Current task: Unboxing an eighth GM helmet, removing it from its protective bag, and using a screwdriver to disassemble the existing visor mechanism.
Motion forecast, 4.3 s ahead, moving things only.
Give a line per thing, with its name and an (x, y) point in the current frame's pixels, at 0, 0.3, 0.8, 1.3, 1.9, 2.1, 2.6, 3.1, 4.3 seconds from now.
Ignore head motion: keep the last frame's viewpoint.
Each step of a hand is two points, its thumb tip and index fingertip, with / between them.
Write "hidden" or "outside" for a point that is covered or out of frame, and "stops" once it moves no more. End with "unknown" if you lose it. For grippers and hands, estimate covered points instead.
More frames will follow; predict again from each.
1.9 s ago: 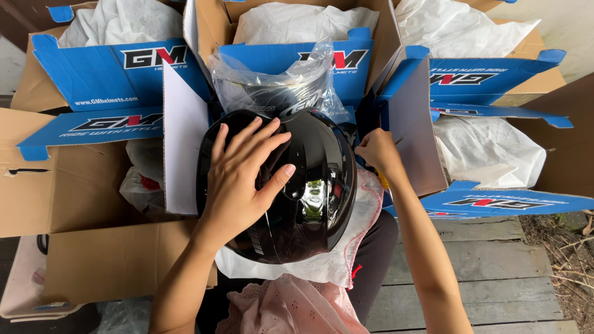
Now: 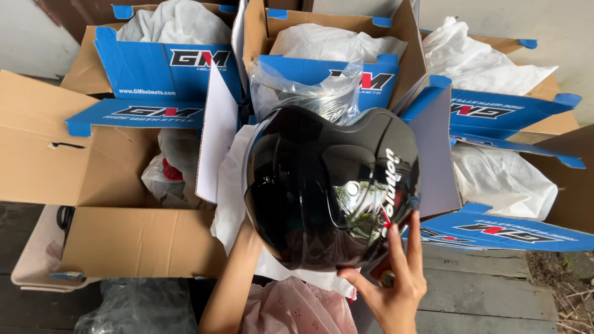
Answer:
glossy black helmet: (329, 187) (324, 183) (320, 178) (311, 180) (313, 176) (313, 174) stops
yellow-handled screwdriver: (387, 277) (393, 250) (403, 199) (414, 141) (355, 117) (354, 118) (339, 113) (319, 112) (343, 100)
small silver screw: (352, 189) (352, 189) (352, 189) (352, 189) (352, 189) (321, 160) (319, 156) stops
left hand: (263, 177)/(274, 177) (245, 164)/(261, 137) (310, 197)/(289, 153) (320, 190)/(302, 155) (322, 182)/(307, 151) (323, 180)/(308, 151) (323, 176)/(308, 147) stops
right hand: (341, 272)/(393, 234) (323, 255)/(366, 216) (309, 249)/(351, 210) (523, 90)/(512, 111) (368, 19)/outside (368, 14)/outside (338, 31)/(368, 9) (336, 50)/(350, 57) (335, 32)/(335, 55)

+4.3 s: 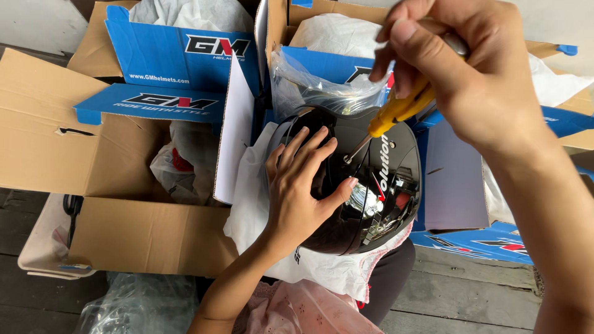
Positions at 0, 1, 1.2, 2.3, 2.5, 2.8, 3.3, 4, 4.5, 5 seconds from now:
yellow-handled screwdriver: (395, 111) (387, 115) (395, 109) (394, 110) (388, 116) (401, 108) (389, 117) (391, 120) (393, 107) (382, 117)
left hand: (353, 184)/(338, 152) (353, 184)/(337, 153) (353, 184)/(338, 153) (353, 184)/(338, 153) (352, 185)/(338, 154) (353, 186)/(338, 153) (352, 186)/(337, 154) (352, 185)/(338, 152) (353, 188)/(348, 160) (352, 181)/(347, 160)
right hand: (399, 32)/(392, 58) (364, 66)/(420, 50) (403, 107)/(402, 61) (407, 48)/(382, 23) (389, 47)/(430, 54) (416, 114)/(402, 68) (370, 61)/(421, 44) (403, 56)/(369, 52) (409, 116)/(406, 75) (391, 42)/(390, 53)

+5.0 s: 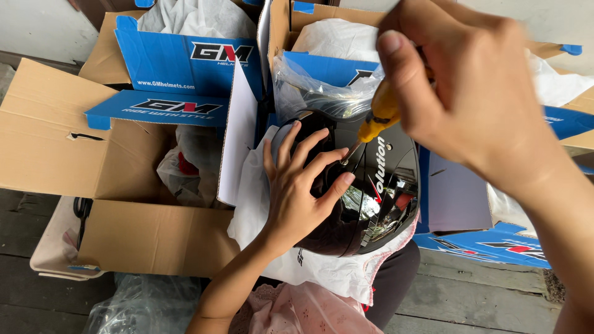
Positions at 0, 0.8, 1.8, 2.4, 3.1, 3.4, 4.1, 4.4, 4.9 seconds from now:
yellow-handled screwdriver: (379, 116) (438, 106) (426, 187) (449, 225) (454, 213) (424, 262) (439, 242) (444, 236) (450, 227)
black visor side plate: (332, 173) (332, 173) (351, 161) (419, 178) (400, 163) stops
small silver screw: (344, 161) (343, 164) (328, 185) (314, 188) (380, 220) (378, 225) hidden hidden hidden
left hand: (352, 180)/(347, 160) (348, 172)/(348, 166) (329, 197)/(328, 191) (308, 193)/(307, 188) (373, 226)/(375, 224) (376, 235)/(380, 234) (377, 208)/(375, 171) (376, 209)/(373, 175) (371, 211)/(368, 176)
right hand: (385, 45)/(384, 55) (464, 117)/(447, 64) (363, 147)/(358, 146) (437, 174)/(427, 171) (417, 198)/(410, 190) (376, 223)/(365, 219) (410, 175)/(410, 174) (394, 189)/(394, 187) (420, 175)/(419, 172)

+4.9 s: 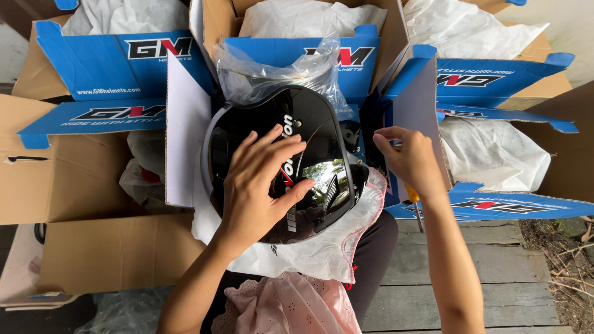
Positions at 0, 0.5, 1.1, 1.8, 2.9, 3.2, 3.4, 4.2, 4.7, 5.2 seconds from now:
glossy black helmet: (282, 165) (280, 164) (276, 180) stops
yellow-handled screwdriver: (411, 191) (390, 157) hidden hidden (359, 31) outside (413, 6) (417, 144) (523, 105) outside
tinted helmet visor: (278, 76) (278, 76) (276, 76) (283, 83) (266, 13) outside outside (282, 28) outside outside
clear plastic visor bag: (278, 71) (278, 71) (283, 67) (288, 77) (272, 11) outside outside (292, 19) outside outside
left hand: (315, 186)/(305, 150) (254, 164)/(245, 114) (262, 79)/(270, 77) (268, 96)/(267, 80) (243, 83)/(217, 9) outside outside (149, 43)/(191, 28) outside outside/(223, 25)
right hand: (376, 143)/(376, 141) (345, 115)/(338, 102) (308, 88)/(308, 79) (314, 101)/(313, 83) outside outside outside (395, 79)/(395, 76) outside unknown

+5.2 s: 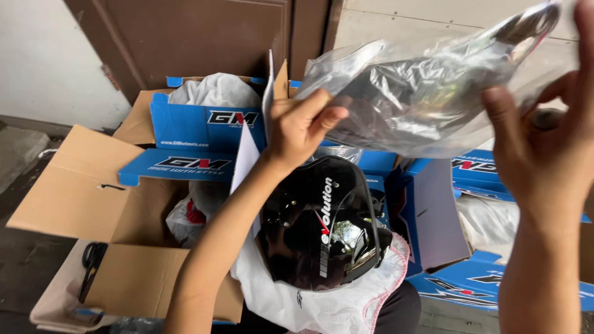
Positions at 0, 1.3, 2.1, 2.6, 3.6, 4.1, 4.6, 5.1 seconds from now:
yellow-handled screwdriver: (545, 121) (400, 236) (440, 239) (420, 247) (416, 243) (426, 233) (415, 231) (426, 234)
tinted helmet visor: (429, 93) (343, 169) (338, 152) (337, 156) (342, 150) (349, 155) (354, 153) (364, 158)
clear plastic visor bag: (425, 96) (340, 165) (331, 154) (335, 158) (342, 154) (348, 157) (350, 153) (359, 160)
left hand: (343, 116)/(321, 124) (392, 89)/(395, 85) (280, 182)/(290, 175) (293, 176)/(304, 168) (280, 154)/(302, 146) (305, 164)/(306, 162) (285, 153)/(304, 145) (299, 159)/(319, 151)
right hand: (495, 88)/(570, 31) (398, 186)/(387, 166) (459, 174)/(412, 194) (449, 172)/(426, 185) (447, 175)/(415, 158) (427, 179)/(394, 153) (437, 182)/(419, 146) (432, 176)/(384, 160)

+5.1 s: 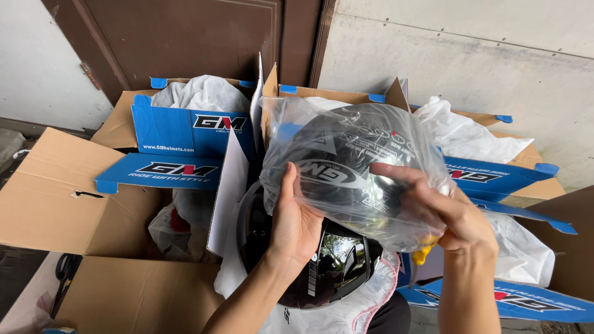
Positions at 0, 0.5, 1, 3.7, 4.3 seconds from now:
yellow-handled screwdriver: (422, 252) (409, 249) (413, 239) hidden hidden
tinted helmet visor: (357, 169) (354, 168) (341, 159) (426, 187) (446, 169)
clear plastic visor bag: (353, 171) (351, 165) (334, 154) (348, 149) (152, 175)
left hand: (289, 169)/(311, 160) (284, 162)/(301, 156) (284, 166)/(306, 150) (233, 138)/(238, 133) (92, 252)/(54, 271)
right hand: (429, 192)/(379, 171) (423, 202)/(403, 155) (405, 195)/(378, 175) (464, 171)/(463, 171) (462, 183)/(472, 184)

